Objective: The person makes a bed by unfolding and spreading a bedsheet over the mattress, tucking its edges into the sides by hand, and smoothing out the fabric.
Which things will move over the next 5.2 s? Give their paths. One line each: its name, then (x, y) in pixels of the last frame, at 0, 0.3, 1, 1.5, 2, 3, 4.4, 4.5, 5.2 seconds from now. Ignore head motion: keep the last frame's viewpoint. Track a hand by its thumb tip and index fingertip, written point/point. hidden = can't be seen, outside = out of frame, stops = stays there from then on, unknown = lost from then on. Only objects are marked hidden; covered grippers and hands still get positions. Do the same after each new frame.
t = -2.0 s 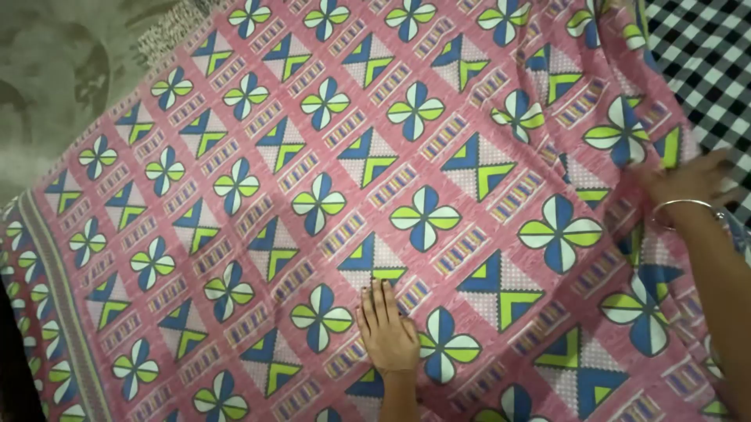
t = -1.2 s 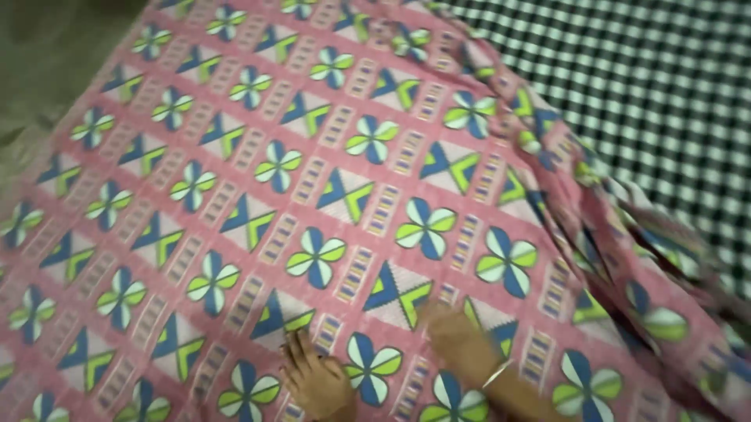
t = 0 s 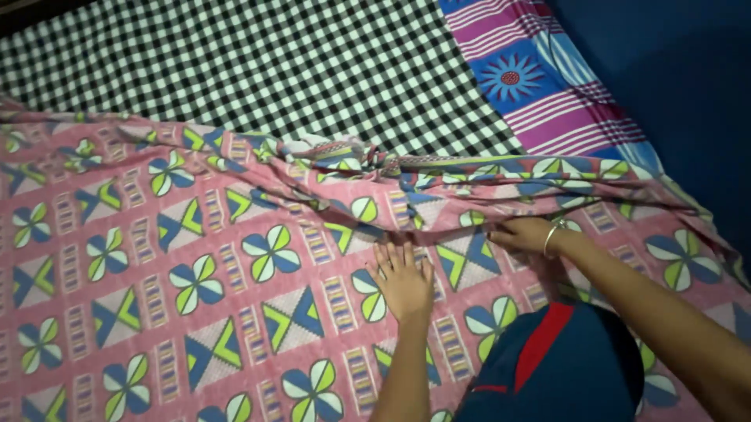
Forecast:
pink patterned bedsheet: (317, 275) (318, 255) (254, 259) (265, 262) (556, 240) (556, 240) (556, 240) (556, 240) (488, 214)
left hand: (424, 260)/(405, 241) (424, 257)/(406, 240) (423, 263)/(400, 241) (414, 262)/(397, 240) (421, 264)/(401, 238) (415, 268)/(401, 243) (506, 245)/(519, 219) (477, 234)/(490, 209) (503, 215)/(512, 202)
right hand: (491, 239)/(495, 232) (446, 232)/(447, 228) (344, 201)/(340, 125) (346, 151)/(340, 131) (389, 267)/(371, 234) (546, 293)/(518, 279) (699, 258)/(735, 228) (708, 264)/outside (679, 211)/(716, 209)

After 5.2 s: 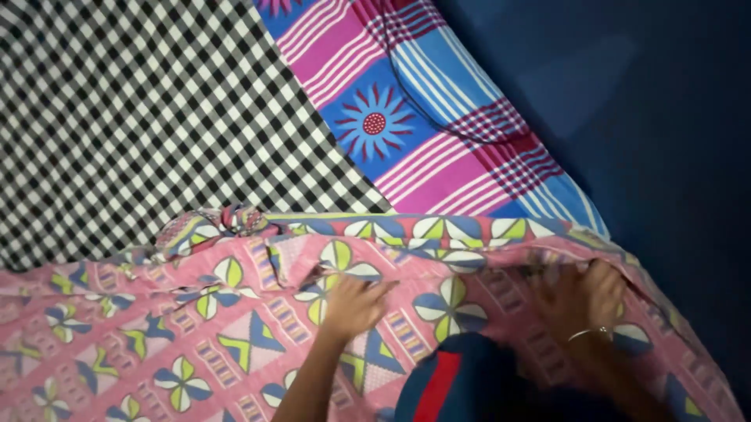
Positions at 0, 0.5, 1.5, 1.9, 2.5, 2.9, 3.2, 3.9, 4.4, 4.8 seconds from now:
pink patterned bedsheet: (340, 328) (379, 311) (509, 327) stops
blue and magenta striped floral sheet: (405, 117) (405, 117) (405, 117) (405, 117) (405, 117) (405, 117) (405, 117) (405, 117) (344, 132) (348, 105)
thin black cable: (405, 94) (405, 94) (405, 94) (405, 94) (241, 28) (352, 16) (388, 42) (245, 53) (196, 83) (196, 83)
left hand: (371, 300)/(378, 279) (388, 304)/(404, 277) (351, 298)/(371, 280) (395, 289)/(413, 287) (331, 174)/(342, 159) (439, 212)/(421, 201) (543, 224)/(526, 207) (290, 180)/(292, 168) (446, 196)/(449, 172) (427, 70)/(427, 69)
right hand: (534, 266)/(569, 257) (534, 270)/(567, 250) (512, 306)/(544, 276) (542, 295)/(569, 278) (549, 295)/(572, 286) (554, 294)/(573, 285) (566, 300)/(582, 294) (570, 308)/(585, 303) (561, 307)/(585, 297) (557, 302)/(578, 295)

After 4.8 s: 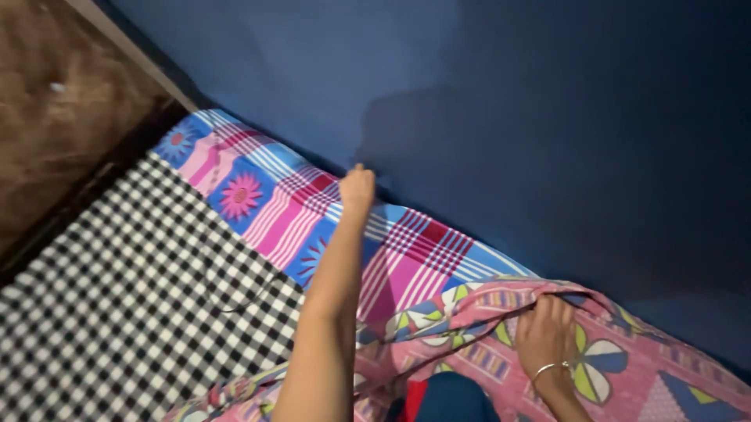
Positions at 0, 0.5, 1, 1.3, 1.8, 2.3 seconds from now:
blue and magenta striped floral sheet: (311, 223) (301, 217) (299, 227) (302, 229) (305, 228) (322, 239)
left hand: (366, 181)/(366, 182) (356, 176)/(356, 171) (383, 207)/(371, 202) (380, 195)/(374, 199) (259, 329)/(258, 322) (215, 333)/(196, 317)
right hand: (526, 311)/(538, 299) (522, 305)/(531, 294) (514, 307)/(522, 298) (523, 312)/(532, 304) (424, 273)/(414, 247) (334, 175)/(340, 167)

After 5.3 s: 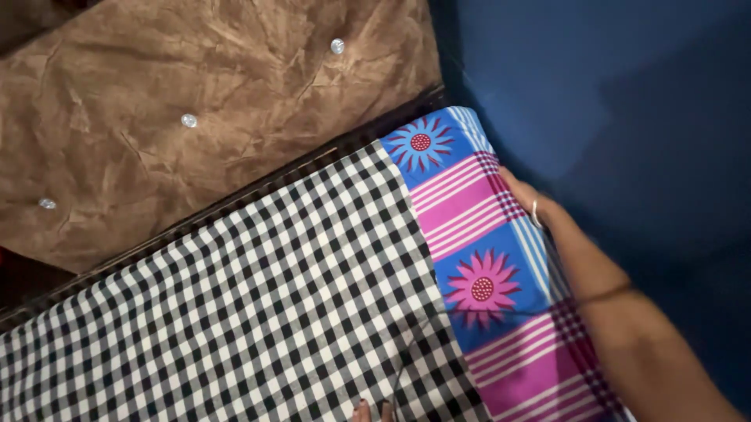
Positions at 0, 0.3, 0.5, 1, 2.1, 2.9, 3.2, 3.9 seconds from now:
blue and magenta striped floral sheet: (499, 287) (495, 293) (499, 301) (524, 324) (491, 303) (542, 357) (528, 316) (569, 346)
right hand: (500, 168)/(489, 179) (535, 272)/(547, 245) (532, 277)/(566, 252) (663, 421)/(687, 373) outside outside outside outside

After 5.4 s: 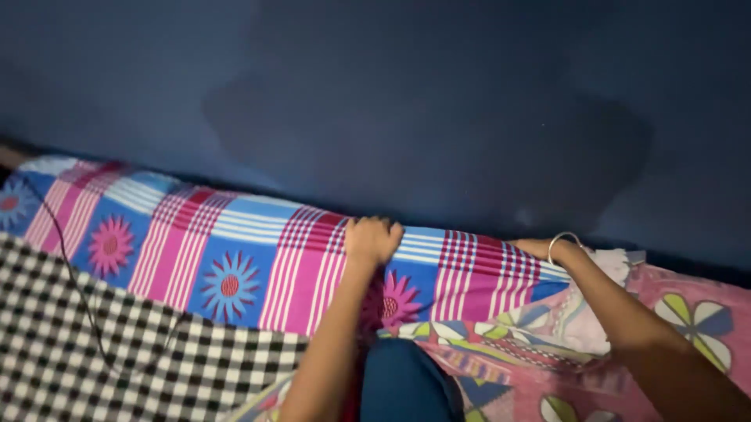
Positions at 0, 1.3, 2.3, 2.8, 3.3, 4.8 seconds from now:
pink patterned bedsheet: (598, 363) (598, 363) (598, 363) (598, 363) (619, 385) outside
blue and magenta striped floral sheet: (252, 264) (216, 388) stops
left hand: (397, 223)/(387, 227) (320, 222)/(311, 204) (384, 270)/(370, 231) (438, 342)/(430, 309) (417, 319)/(409, 297) (405, 295)/(393, 278)
right hand: (504, 241)/(509, 236) (428, 252)/(442, 222) (454, 314)/(452, 302) (460, 297)/(455, 272) (564, 408)/(584, 364) (530, 386)/(537, 364)

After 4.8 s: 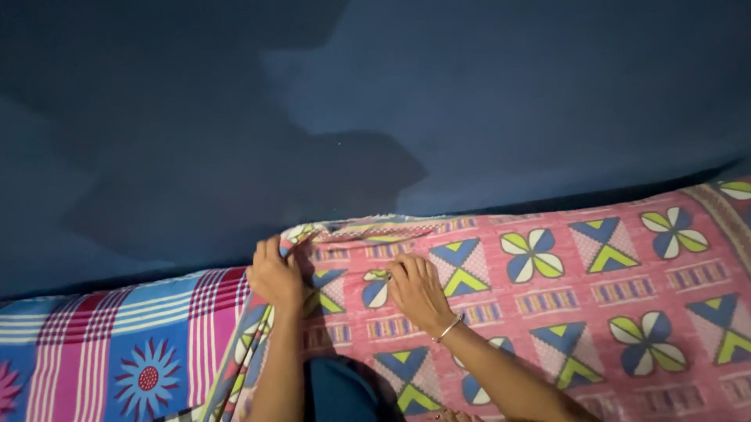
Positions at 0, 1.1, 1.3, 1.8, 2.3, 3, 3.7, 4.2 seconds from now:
pink patterned bedsheet: (493, 311) (476, 315) (475, 313) (490, 327) (517, 340) (529, 329) stops
left hand: (295, 252)/(282, 240) (302, 262)/(288, 254) (303, 273)/(286, 267) (280, 266)/(260, 254) (374, 290)/(351, 267) (407, 307)/(392, 268) (403, 315)/(393, 279) (399, 321)/(388, 279)
right hand: (392, 282)/(392, 264) (384, 244)/(387, 242) (393, 237)/(398, 239) (439, 285)/(442, 254) (418, 288)/(411, 262) (499, 286)/(516, 254) (442, 278)/(443, 248) (411, 299)/(411, 263)

